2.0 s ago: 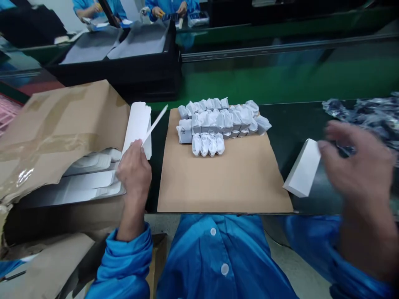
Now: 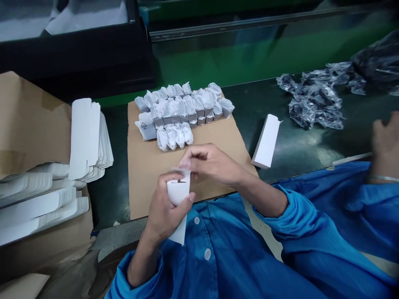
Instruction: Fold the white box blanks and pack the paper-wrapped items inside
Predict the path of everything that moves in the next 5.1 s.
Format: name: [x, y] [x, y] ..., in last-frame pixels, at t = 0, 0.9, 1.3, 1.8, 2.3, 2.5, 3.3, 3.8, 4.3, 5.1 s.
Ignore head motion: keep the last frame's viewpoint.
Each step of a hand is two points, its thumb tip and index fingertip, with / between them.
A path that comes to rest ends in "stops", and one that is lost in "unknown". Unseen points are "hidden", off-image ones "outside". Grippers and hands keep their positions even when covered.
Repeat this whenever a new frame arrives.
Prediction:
white folding box: [178, 203] [176, 203] [155, 182] [161, 178] [162, 178] [163, 179] [155, 181] [151, 184] [151, 183] [236, 148]
paper-wrapped item: [188, 135] [188, 135] [189, 135] [211, 153] [216, 161] [218, 157] [194, 171] [193, 169] [190, 172] hidden
left hand: [190, 191]/[177, 178] [189, 191]/[168, 164] [130, 164]/[128, 155] [174, 189]/[181, 173] [177, 181]/[197, 176] [179, 183]/[195, 182] [177, 184]/[190, 184] [178, 184]/[189, 184] [177, 185]/[190, 182] [223, 190]/[229, 170]
right hand: [181, 161]/[183, 169] [181, 193]/[169, 183] [185, 144]/[185, 125] [220, 156]/[213, 141] [221, 153]/[217, 143] [224, 152]/[220, 143] [200, 174]/[192, 161] [201, 171]/[193, 153] [195, 176]/[189, 170] [251, 131]/[240, 116]

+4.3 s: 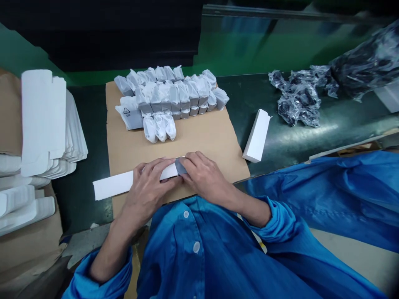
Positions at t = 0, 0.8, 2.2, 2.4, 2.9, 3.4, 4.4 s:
white folding box: [137, 179] [230, 142] [267, 131] stops
white folding box: hidden hidden [157, 189] [159, 187] [179, 187] [151, 186] [180, 202]
left hand: [167, 180]/[181, 177] [215, 184]/[222, 164] [142, 219]/[83, 194] [141, 181]/[143, 172] [146, 182]/[150, 177] [180, 177]/[135, 151] [188, 192]/[158, 164]
right hand: [186, 170]/[180, 164] [244, 124]/[234, 108] [179, 190]/[177, 183] [188, 193]/[178, 167] [196, 180]/[184, 167] [174, 206]/[170, 163] [179, 175]/[172, 171]

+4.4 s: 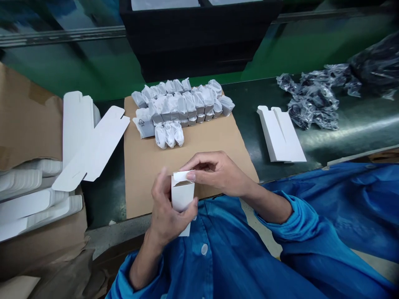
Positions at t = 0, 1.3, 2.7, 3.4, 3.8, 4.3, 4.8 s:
white folding box: [183, 201] [165, 191] [159, 181] [250, 140] [252, 136] stops
white folding box: [93, 149] [93, 149] [93, 149] [101, 135] [199, 166] [194, 181] [189, 144]
paper-wrapped item: [178, 134] [190, 136] hidden hidden hidden hidden hidden
left hand: [194, 195]/[166, 168] [150, 178]/[142, 159] [183, 182]/[198, 175] [106, 164]/[103, 142] [200, 210]/[180, 179] [171, 185]/[171, 173] [148, 193]/[131, 164]
right hand: [184, 178]/[179, 175] [193, 138]/[192, 134] [193, 177]/[184, 153] [238, 130]/[229, 122] [191, 175]/[189, 174] [197, 193]/[186, 167] [193, 167]/[194, 142]

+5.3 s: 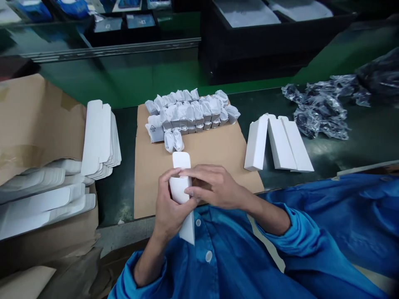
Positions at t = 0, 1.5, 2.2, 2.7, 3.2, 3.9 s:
white folding box: [183, 198] [159, 187] [176, 177] [163, 187] [160, 186] [158, 188]
paper-wrapped item: [178, 140] [178, 140] [200, 150] [217, 144] [200, 172] hidden
left hand: [195, 190]/[178, 169] [149, 170]/[124, 156] [184, 184]/[177, 163] [184, 185]/[199, 177] [181, 187]/[198, 188] [180, 182]/[193, 173]
right hand: [184, 193]/[177, 176] [177, 152]/[180, 136] [206, 157]/[202, 145] [217, 150]/[217, 138] [211, 176]/[198, 171] [194, 178]/[188, 155]

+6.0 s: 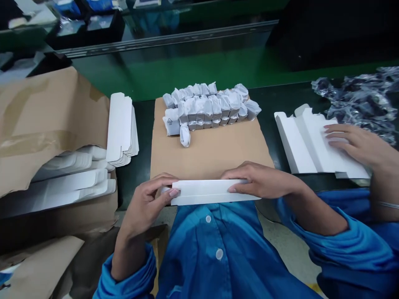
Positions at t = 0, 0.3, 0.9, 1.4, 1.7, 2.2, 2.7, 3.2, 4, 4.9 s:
white folding box: [209, 192] [201, 186] [204, 185] [193, 185] [201, 194] [209, 196] [208, 198] [209, 208] [186, 178] [175, 178]
paper-wrapped item: [185, 135] [185, 135] [185, 135] [185, 135] [185, 135] [185, 135] [185, 135] [185, 135] [212, 151] [209, 165]
left hand: [176, 186]/[180, 182] [177, 180]/[177, 176] [173, 179]/[177, 172] [206, 179]/[182, 155] [211, 194]/[197, 171] [209, 190]/[206, 173] [213, 194]/[196, 161] [212, 202]/[204, 169] [191, 194]/[205, 181] [191, 179]/[207, 177]
right hand: [228, 188]/[223, 190] [214, 196]/[206, 166] [221, 186]/[210, 172] [201, 198]/[198, 160] [219, 149]/[206, 146] [213, 161]/[211, 167] [207, 181]/[198, 177] [210, 198]/[201, 190] [221, 144]/[217, 145] [214, 171]/[207, 149]

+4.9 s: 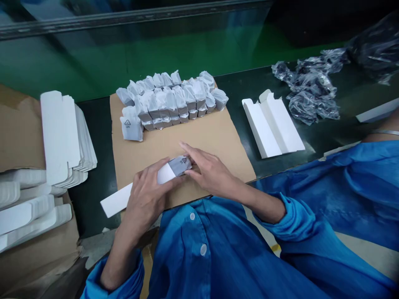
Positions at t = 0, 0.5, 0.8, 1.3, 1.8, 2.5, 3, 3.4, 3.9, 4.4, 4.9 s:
white folding box: [140, 190] [152, 190] [249, 142] [250, 136] stops
white folding box: hidden hidden hidden [60, 135] [144, 144] [175, 159] [175, 178] [181, 178] [147, 181] [168, 202] [170, 208]
white folding box: hidden hidden hidden hidden [127, 149] [94, 160] stops
left hand: [164, 184]/[182, 177] [183, 181]/[193, 171] [137, 162]/[118, 139] [79, 161]/[76, 152] [167, 192]/[164, 182] [56, 161]/outside [139, 179]/[141, 169] [140, 181]/[142, 178] [167, 181]/[109, 163] [181, 199]/[168, 179] [183, 194]/[140, 171]
right hand: [187, 171]/[175, 148] [177, 171]/[166, 147] [247, 111]/[233, 101] [174, 184]/[162, 173] [139, 171]/[140, 158] [179, 161]/[178, 156] [184, 190]/[176, 161] [191, 184]/[177, 170] [171, 206]/[162, 174] [185, 131]/[178, 144] [161, 181]/[162, 179]

